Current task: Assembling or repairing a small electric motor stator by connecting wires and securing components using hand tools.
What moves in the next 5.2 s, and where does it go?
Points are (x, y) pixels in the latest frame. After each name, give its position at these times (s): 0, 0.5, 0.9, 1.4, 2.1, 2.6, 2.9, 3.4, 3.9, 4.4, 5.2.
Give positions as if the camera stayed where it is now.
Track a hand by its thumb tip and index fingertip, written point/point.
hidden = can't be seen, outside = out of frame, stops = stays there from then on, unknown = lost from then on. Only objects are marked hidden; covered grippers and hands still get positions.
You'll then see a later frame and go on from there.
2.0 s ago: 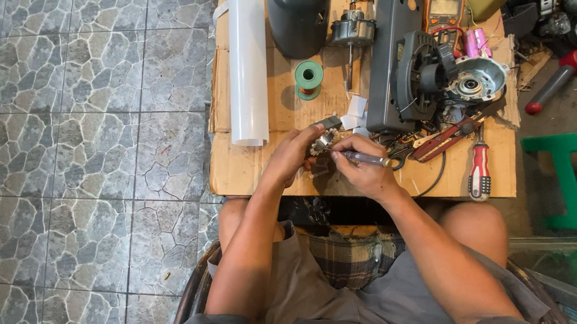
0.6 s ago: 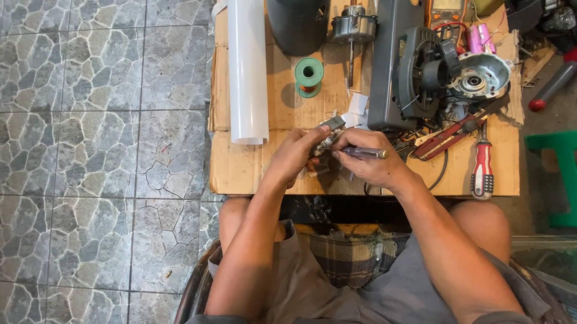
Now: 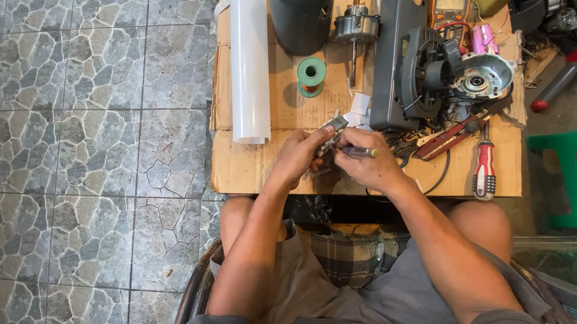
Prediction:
small metal motor stator: (331, 134) (331, 134) (332, 134) (331, 134) (333, 134) (333, 134) (333, 134) (333, 135) (331, 134) (327, 134) (327, 155)
clear-handled tester screwdriver: (355, 151) (357, 149) (355, 159) (358, 161) (360, 156) (366, 151) (363, 153) (365, 156) (380, 158) (446, 126) (444, 136)
left hand: (335, 128)/(320, 142) (334, 133)/(320, 146) (335, 130)/(320, 145) (337, 130)/(322, 145) (337, 132)/(321, 147) (339, 133)/(323, 146) (337, 132)/(322, 145) (336, 133)/(321, 145) (331, 129)/(317, 142) (323, 122)/(303, 128) (334, 138)/(316, 134)
right hand: (332, 152)/(343, 154) (338, 148)/(344, 152) (337, 156)/(342, 159) (335, 157)/(345, 158) (342, 151)/(347, 154) (343, 154)/(344, 153) (340, 154)/(343, 153) (344, 157)/(344, 158) (348, 163)/(350, 159) (422, 135)/(436, 143) (436, 146)/(449, 140)

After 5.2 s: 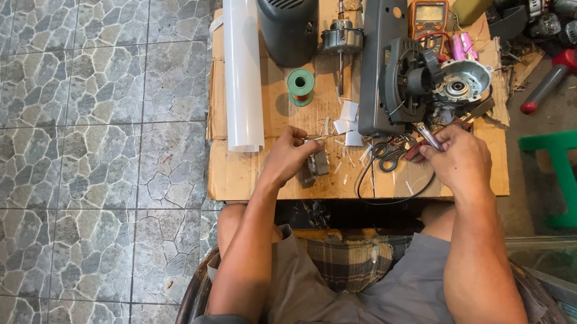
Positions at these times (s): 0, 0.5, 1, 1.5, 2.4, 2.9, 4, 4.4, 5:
small metal motor stator: (317, 159) (314, 150) (315, 149) (314, 158) (305, 152) (315, 149) (317, 147) (319, 147) (325, 146)
left hand: (322, 143)/(307, 140) (319, 145)/(311, 136) (323, 146)/(311, 134) (328, 192)/(304, 143) (312, 178)/(296, 133) (292, 163)/(301, 155) (295, 153)/(306, 154) (296, 153)/(305, 152) (287, 153)/(298, 152)
right hand: (424, 149)/(436, 142) (366, 149)/(361, 143) (335, 160)/(321, 130) (324, 140)/(303, 120) (328, 163)/(324, 161) (333, 145)/(327, 144) (315, 146)/(319, 154) (329, 145)/(328, 149) (346, 146)/(347, 153)

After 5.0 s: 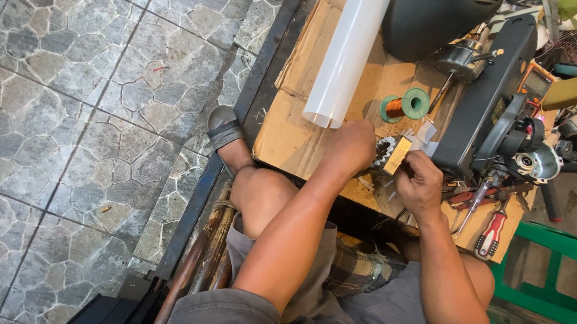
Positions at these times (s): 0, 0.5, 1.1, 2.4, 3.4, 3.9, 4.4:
left hand: (360, 145)/(366, 148) (360, 146)/(365, 148) (367, 146)/(371, 149) (397, 157)/(380, 162) (398, 154)/(376, 149) (407, 161)/(376, 152) (408, 144)/(376, 142)
right hand: (403, 163)/(402, 169) (397, 166)/(395, 171) (398, 165)/(400, 173) (399, 168)/(391, 170) (386, 160)/(378, 157) (412, 160)/(404, 149) (401, 176)/(400, 158)

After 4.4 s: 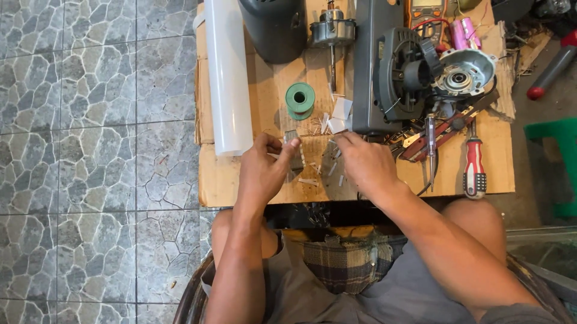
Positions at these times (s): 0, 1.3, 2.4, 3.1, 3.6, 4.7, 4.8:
black-handled scissors: hidden (371, 155) (434, 131) (335, 157) (336, 181) (336, 171) (336, 171)
small white insulation paper piece: hidden (337, 134) (329, 135) (328, 119) (308, 127) (324, 134) (324, 134)
left hand: (297, 142)/(282, 150) (327, 149)/(329, 131) (322, 144)/(320, 130) (317, 142)/(315, 117) (302, 137)/(297, 122) (316, 142)/(312, 126) (316, 143)/(311, 125)
right hand: (347, 159)/(338, 143) (380, 178)/(388, 175) (444, 112)/(446, 101) (356, 180)/(347, 172) (334, 208)/(329, 185) (330, 196)/(330, 177) (327, 196)/(328, 178)

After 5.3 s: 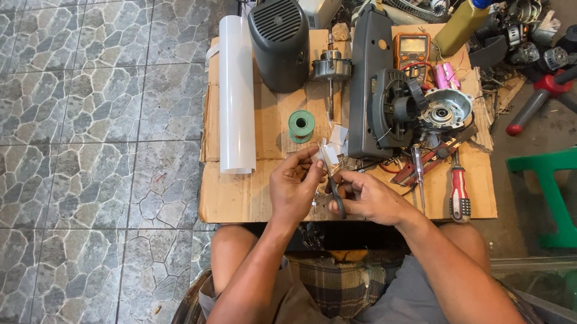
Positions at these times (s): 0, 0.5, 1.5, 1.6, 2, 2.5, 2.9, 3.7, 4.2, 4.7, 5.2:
small metal motor stator: (294, 157) (294, 157) (294, 157) (294, 157) (294, 157) (297, 171) (293, 171) (296, 171) stops
black-handled scissors: (333, 184) (332, 187) hidden hidden hidden (389, 180) stops
small white insulation paper piece: (323, 155) (315, 156) (333, 166) (338, 173) (339, 174) (311, 166) (307, 168) hidden hidden hidden hidden
left hand: (319, 165)/(315, 148) (315, 163)/(312, 148) (320, 169)/(327, 167) (328, 173)/(334, 175) (331, 172)/(339, 175) (299, 196)/(298, 146) (290, 196)/(293, 149) (292, 195)/(299, 150) stops
right hand: (324, 209)/(327, 194) (327, 208)/(329, 196) (356, 174)/(348, 164) (347, 178)/(340, 166) (339, 182)/(336, 172) (318, 170)/(315, 169) (314, 168)/(321, 175) (310, 176)/(317, 180) stops

